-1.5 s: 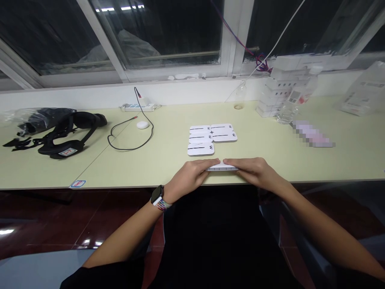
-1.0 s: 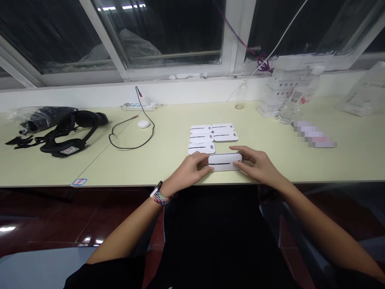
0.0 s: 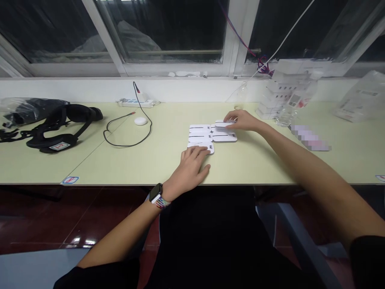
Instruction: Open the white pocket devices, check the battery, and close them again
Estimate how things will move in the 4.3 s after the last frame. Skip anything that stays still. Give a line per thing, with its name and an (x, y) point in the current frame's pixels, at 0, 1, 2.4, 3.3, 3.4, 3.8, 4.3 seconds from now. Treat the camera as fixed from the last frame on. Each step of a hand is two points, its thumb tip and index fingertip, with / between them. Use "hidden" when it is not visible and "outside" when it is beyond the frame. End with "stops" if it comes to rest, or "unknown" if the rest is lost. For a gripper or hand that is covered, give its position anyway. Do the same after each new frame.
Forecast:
white pocket device with black stripe: (223, 130) (223, 130) (222, 140) (223, 137) stops
white pocket device with black stripe: (224, 137) (224, 137) (226, 149) (227, 155) (228, 156) (223, 166) (223, 169)
left hand: (207, 165)/(213, 153) (207, 165)/(213, 153) (208, 165)/(212, 153) (208, 165)/(212, 154) (208, 165)/(213, 154) (206, 171)/(218, 151) (214, 179)/(222, 161)
right hand: (225, 129)/(224, 124) (217, 123)/(214, 121) (219, 132)/(214, 129) (231, 162)/(226, 155) (233, 164)/(228, 156) (225, 159)/(220, 160) (243, 171)/(233, 172)

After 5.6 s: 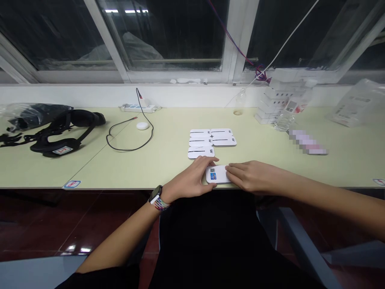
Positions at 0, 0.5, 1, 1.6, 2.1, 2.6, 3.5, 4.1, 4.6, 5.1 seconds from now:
white back cover with blue sticker: (221, 173) (221, 174) (223, 174) (222, 173) (234, 146) (204, 141) stops
left hand: (214, 184)/(221, 162) (213, 184)/(219, 162) (214, 186)/(219, 160) (213, 186)/(219, 163) (217, 184)/(217, 154) (217, 183)/(220, 158) (213, 181)/(212, 159) (215, 182)/(208, 142) stops
right hand: (238, 178)/(231, 181) (237, 182)/(229, 180) (231, 183)/(222, 170) (232, 180)/(222, 169) (241, 143)/(240, 147) (211, 142)/(204, 134) (220, 172)/(217, 174) (216, 173)/(219, 173) stops

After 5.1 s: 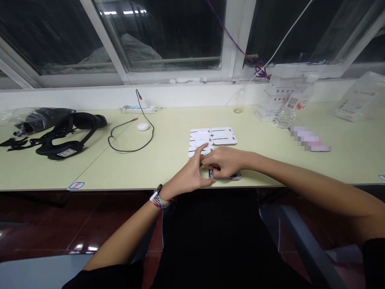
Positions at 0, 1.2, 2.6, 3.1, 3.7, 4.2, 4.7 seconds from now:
black rectangular battery: (217, 173) (244, 166) (248, 168) stops
left hand: (215, 181)/(208, 142) (214, 180)/(211, 145) (215, 180)/(214, 148) stops
right hand: (216, 172)/(217, 171) (254, 170)/(251, 160) (257, 173)/(252, 159) stops

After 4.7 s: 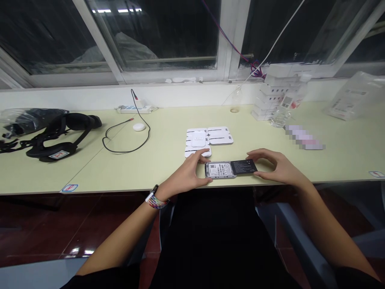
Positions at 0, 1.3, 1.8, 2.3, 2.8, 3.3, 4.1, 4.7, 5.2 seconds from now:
white back cover with blue sticker: (199, 139) (199, 139) (199, 139) (195, 133) (223, 148) (221, 169) (221, 169) (220, 165) hidden
black rectangular battery: (244, 167) (221, 169) (221, 169) (222, 170) (222, 170) hidden hidden hidden hidden
left hand: (211, 180)/(211, 151) (212, 180)/(212, 149) (212, 180)/(214, 156) (214, 180)/(217, 166) (214, 181)/(208, 146) (213, 180)/(216, 161) (212, 178)/(215, 167) (209, 173)/(222, 162) (215, 173)/(217, 161)
right hand: (253, 172)/(248, 157) (218, 170)/(208, 156) (220, 147)/(218, 152) (195, 142)/(197, 127) (237, 147)/(223, 143) (231, 177)/(219, 164) (230, 178)/(221, 168) (236, 172)/(225, 156) (232, 168)/(227, 162)

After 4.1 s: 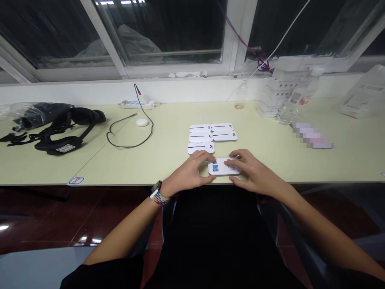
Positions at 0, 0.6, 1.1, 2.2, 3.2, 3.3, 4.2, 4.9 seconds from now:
white pocket device with black stripe: (222, 128) (222, 128) (222, 128) (222, 128) (222, 128) (222, 128) (222, 138) (224, 137)
white pocket device with black stripe: (224, 136) (224, 136) (224, 136) (224, 136) (224, 136) (224, 136) (227, 147) (228, 144)
white pocket device with black stripe: (224, 167) (224, 164) (225, 163) (233, 162) (220, 121) (220, 121) (221, 128) (222, 127)
left hand: (214, 175)/(217, 163) (211, 170)/(225, 159) (218, 170)/(220, 158) (209, 161)/(215, 155) (205, 162)/(211, 155) (205, 162)/(211, 155) (205, 162)/(211, 154) (196, 161)/(202, 155)
right hand: (233, 175)/(224, 165) (239, 169)/(229, 153) (235, 165)/(230, 159) (236, 167)/(231, 157) (220, 120)/(216, 119) (221, 115)/(216, 116) (216, 132)/(213, 127) (213, 161)/(207, 158)

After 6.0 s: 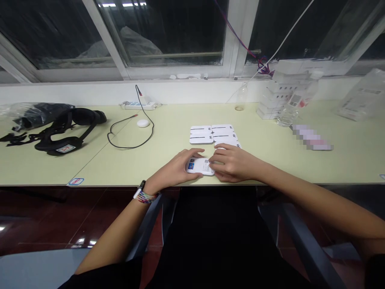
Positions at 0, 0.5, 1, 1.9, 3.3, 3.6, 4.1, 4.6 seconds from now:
white back cover with blue sticker: (201, 165) (199, 166) (198, 166) (203, 151) (227, 136) stops
left hand: (201, 175)/(206, 152) (200, 174)/(203, 151) (199, 173)/(204, 155) (204, 174)/(198, 139) (192, 170)/(187, 137) (193, 170)/(187, 137) (192, 171)/(188, 139) (193, 171)/(190, 141)
right hand: (214, 171)/(215, 172) (210, 168)/(210, 174) (209, 169)/(210, 172) (217, 146)/(210, 150) (196, 163)/(196, 165) (193, 165)/(196, 163) (193, 166)/(196, 163) (193, 163)/(192, 161)

